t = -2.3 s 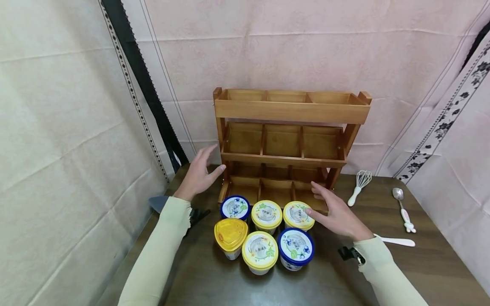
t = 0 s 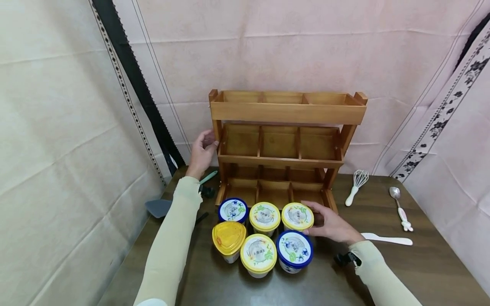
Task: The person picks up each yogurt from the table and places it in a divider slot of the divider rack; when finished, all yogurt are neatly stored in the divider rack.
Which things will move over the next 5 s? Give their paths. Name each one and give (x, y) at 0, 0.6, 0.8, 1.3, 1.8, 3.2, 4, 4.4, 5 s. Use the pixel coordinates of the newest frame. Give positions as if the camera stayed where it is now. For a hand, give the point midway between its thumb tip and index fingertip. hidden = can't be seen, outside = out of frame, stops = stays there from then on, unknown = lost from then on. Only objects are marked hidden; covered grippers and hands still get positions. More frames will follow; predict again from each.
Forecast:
yogurt cup with round yellow lid: (297, 218) (304, 213) (306, 212) (312, 205) (317, 185) (314, 194) (311, 197) stops
right hand: (301, 216) (308, 210) (311, 208) (319, 201) (322, 183) (318, 192) (315, 194) (314, 192) (300, 213)

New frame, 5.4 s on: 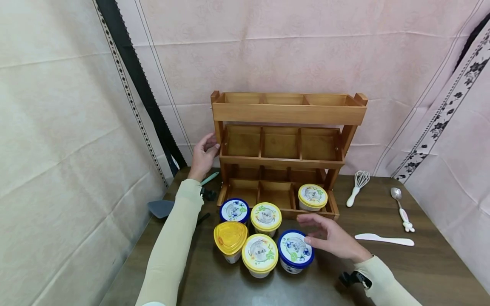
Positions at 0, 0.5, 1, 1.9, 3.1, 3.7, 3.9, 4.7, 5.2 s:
yogurt cup with round blue lid: (296, 251) (295, 250) (300, 239) (301, 195) (279, 187) (275, 191) stops
right hand: (300, 228) (298, 243) (303, 232) (303, 192) (281, 185) (277, 189) (278, 189) (282, 197) (276, 210)

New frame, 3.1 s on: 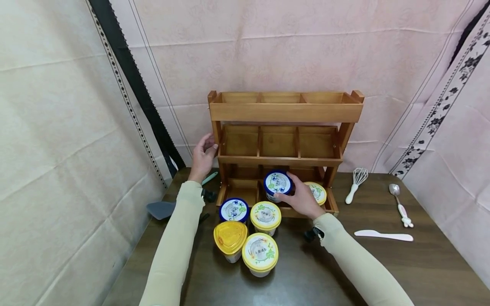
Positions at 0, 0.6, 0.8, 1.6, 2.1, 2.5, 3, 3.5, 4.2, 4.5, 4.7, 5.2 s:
yogurt cup with round yellow lid: (266, 218) (266, 218) (266, 218) (266, 218) (266, 218) (265, 217) (264, 217) (266, 214) (263, 199) (260, 193) (257, 189) (250, 179)
right hand: (280, 183) (276, 188) (277, 188) (281, 196) (276, 209) (271, 215) (268, 214) (270, 211) (267, 195) (265, 189) (261, 184) (254, 176)

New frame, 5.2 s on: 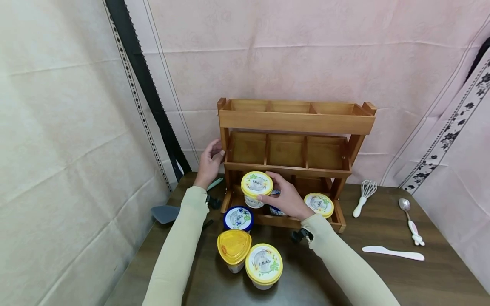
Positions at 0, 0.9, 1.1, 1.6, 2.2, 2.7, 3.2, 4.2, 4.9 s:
yogurt cup with round yellow lid: (256, 188) (241, 190) (241, 193) stops
right hand: (260, 185) (244, 188) (243, 191) (242, 193) (244, 191) (248, 194) (257, 205) (267, 247) (265, 259)

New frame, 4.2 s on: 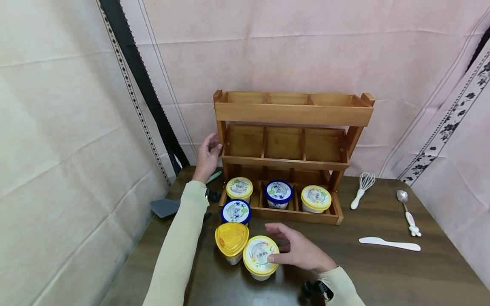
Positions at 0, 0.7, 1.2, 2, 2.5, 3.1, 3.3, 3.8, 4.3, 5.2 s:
yogurt cup with round yellow lid: (261, 257) (262, 257) (267, 251) (287, 212) (306, 182) (328, 148) stops
right hand: (265, 239) (262, 251) (268, 244) (290, 209) (310, 179) (333, 145) (332, 142) stops

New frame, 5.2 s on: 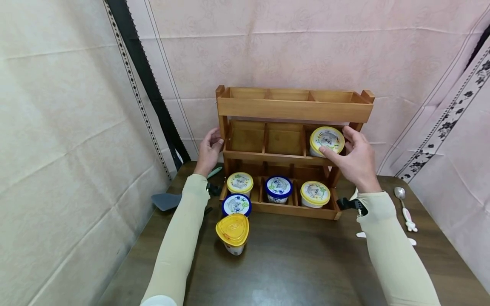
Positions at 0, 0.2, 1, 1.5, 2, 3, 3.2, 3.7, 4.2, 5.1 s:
yogurt cup with triangular yellow lid: (233, 232) (233, 232) (233, 232) (233, 232) (233, 232) (232, 233) (232, 233) (239, 221) (262, 191) (286, 144)
right hand: (331, 137) (322, 141) (276, 167) (254, 188) (239, 214) (234, 230) (235, 229) (242, 217) (266, 187) (288, 146)

